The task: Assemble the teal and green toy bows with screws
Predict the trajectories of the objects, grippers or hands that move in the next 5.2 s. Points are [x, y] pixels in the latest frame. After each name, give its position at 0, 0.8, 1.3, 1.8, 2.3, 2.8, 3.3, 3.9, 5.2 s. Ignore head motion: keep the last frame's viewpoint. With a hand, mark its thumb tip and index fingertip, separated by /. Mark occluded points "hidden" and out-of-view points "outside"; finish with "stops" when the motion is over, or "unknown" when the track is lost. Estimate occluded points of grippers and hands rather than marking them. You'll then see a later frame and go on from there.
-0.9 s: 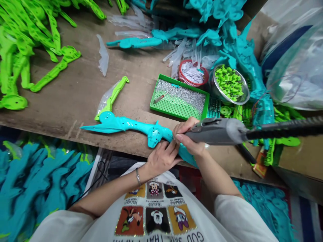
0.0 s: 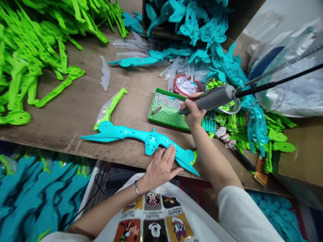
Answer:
grey electric screwdriver: [211, 100] [230, 150] [229, 131] [206, 101] [225, 104] [255, 164] [233, 149] [209, 100] [181, 120]
left hand: [182, 167]/[175, 148] [182, 167]/[175, 148] [182, 166]/[174, 148] [183, 167]/[174, 148] [182, 166]/[174, 148] [182, 166]/[176, 148] [182, 167]/[176, 148] [163, 162]/[164, 150] [152, 155]/[145, 134]
right hand: [187, 98]/[189, 101] [193, 148]/[196, 142] [193, 135]/[194, 126] [183, 100]/[183, 100] [193, 104]/[194, 104] [214, 155]/[218, 148] [196, 156]/[197, 150] [182, 99]/[183, 102] [148, 132]/[154, 127]

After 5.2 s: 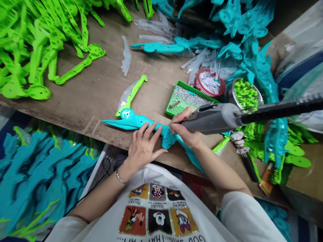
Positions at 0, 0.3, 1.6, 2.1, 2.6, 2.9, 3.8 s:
teal and green toy bow: [167, 136] [169, 135] [169, 135] [169, 135] [167, 135] [170, 136] [181, 144]
grey electric screwdriver: [209, 119] [231, 114] [236, 95] [229, 149] [250, 145] [268, 142] [229, 93]
left hand: [165, 148]/[161, 127] [166, 149]/[161, 128] [166, 148]/[161, 127] [164, 146]/[162, 127] [165, 146]/[163, 128] [163, 149]/[158, 130] [150, 137]/[138, 119]
right hand: [171, 126]/[175, 122] [191, 118]/[193, 111] [207, 92]/[208, 96] [187, 148]/[191, 138] unknown

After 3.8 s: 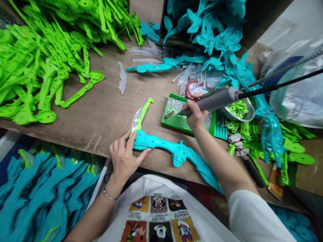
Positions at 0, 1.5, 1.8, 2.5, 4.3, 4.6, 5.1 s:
grey electric screwdriver: [214, 101] hidden [216, 120] [213, 101] [192, 121] [217, 100] [206, 100]
left hand: [149, 148]/[136, 132] [161, 145]/[144, 127] [160, 146]/[143, 127] [161, 146]/[144, 127] [159, 145]/[144, 127] [160, 145]/[144, 127] [160, 147]/[136, 127]

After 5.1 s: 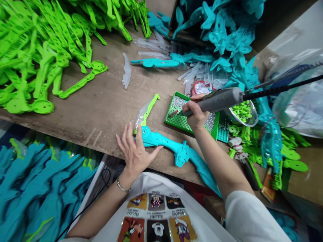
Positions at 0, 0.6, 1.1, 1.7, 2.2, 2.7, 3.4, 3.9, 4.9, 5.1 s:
teal and green toy bow: [182, 153] [178, 155] [178, 156] [181, 154] [184, 155] [184, 155] [182, 155] [159, 142] [165, 144] [168, 139]
grey electric screwdriver: [216, 101] [185, 115] [154, 114] [237, 126] [244, 125] [242, 125] stops
left hand: [162, 146]/[139, 124] [160, 144]/[132, 123] [160, 145]/[132, 125] [160, 145]/[130, 122] [153, 139]/[136, 117] [62, 157]/[73, 94] [136, 144]/[133, 138] [137, 150]/[131, 142] [192, 181]/[188, 182] [194, 177]/[191, 178]
right hand: [190, 100]/[190, 101] [152, 122]/[155, 111] [127, 134]/[135, 131] [197, 129]/[200, 126] [214, 129]/[218, 118] [223, 179]/[222, 161] [198, 177]/[208, 164] [205, 182]/[202, 165] [196, 190]/[196, 175] [198, 186]/[199, 173]

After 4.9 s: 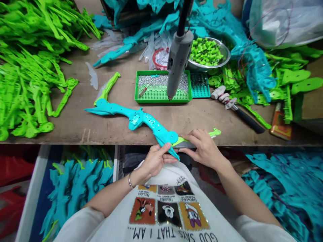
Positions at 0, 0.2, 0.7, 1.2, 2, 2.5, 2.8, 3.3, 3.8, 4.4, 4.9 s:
teal and green toy bow: [137, 118] [139, 114] [142, 117] [139, 116] [140, 120] [143, 120] [141, 119] [142, 116] [137, 105] [141, 101] [140, 118]
left hand: [172, 142]/[175, 145] [174, 138]/[177, 141] [146, 138]/[149, 138] [95, 126]/[108, 127] [101, 126]/[113, 127] [103, 125]/[107, 127] [101, 121]/[110, 121] [101, 124]/[111, 128] [91, 116]/[89, 106] [94, 107]/[96, 101] [117, 127]/[115, 110]
right hand: [181, 149]/[181, 137] [182, 145]/[183, 134] [186, 124]/[175, 117] [121, 121]/[113, 111] [74, 126]/[83, 117] [85, 126]/[89, 119] [163, 126]/[162, 114] [177, 126]/[173, 115] [181, 113]/[182, 104] [184, 104]/[184, 103] [178, 132]/[175, 127]

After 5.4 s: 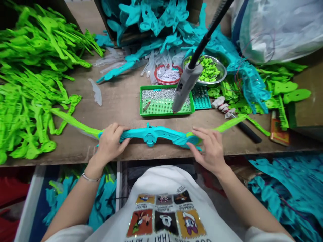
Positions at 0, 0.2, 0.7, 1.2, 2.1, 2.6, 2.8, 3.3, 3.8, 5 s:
teal and green toy bow: [150, 134] [145, 134] [153, 135] [141, 131] [150, 135] stops
left hand: [128, 136]/[129, 131] [120, 134]/[121, 129] [158, 138]/[158, 134] [141, 137]/[137, 127] [150, 132]/[149, 128] [149, 131]/[148, 128] [159, 143]/[148, 126] [160, 143]/[149, 126] [161, 149]/[148, 124] [159, 148]/[150, 124]
right hand: [189, 143]/[191, 130] [181, 141]/[178, 128] [172, 139]/[170, 133] [169, 137]/[166, 127] [159, 131]/[153, 128] [190, 96]/[187, 99] [169, 74]/[165, 74] [162, 69]/[158, 69] unknown

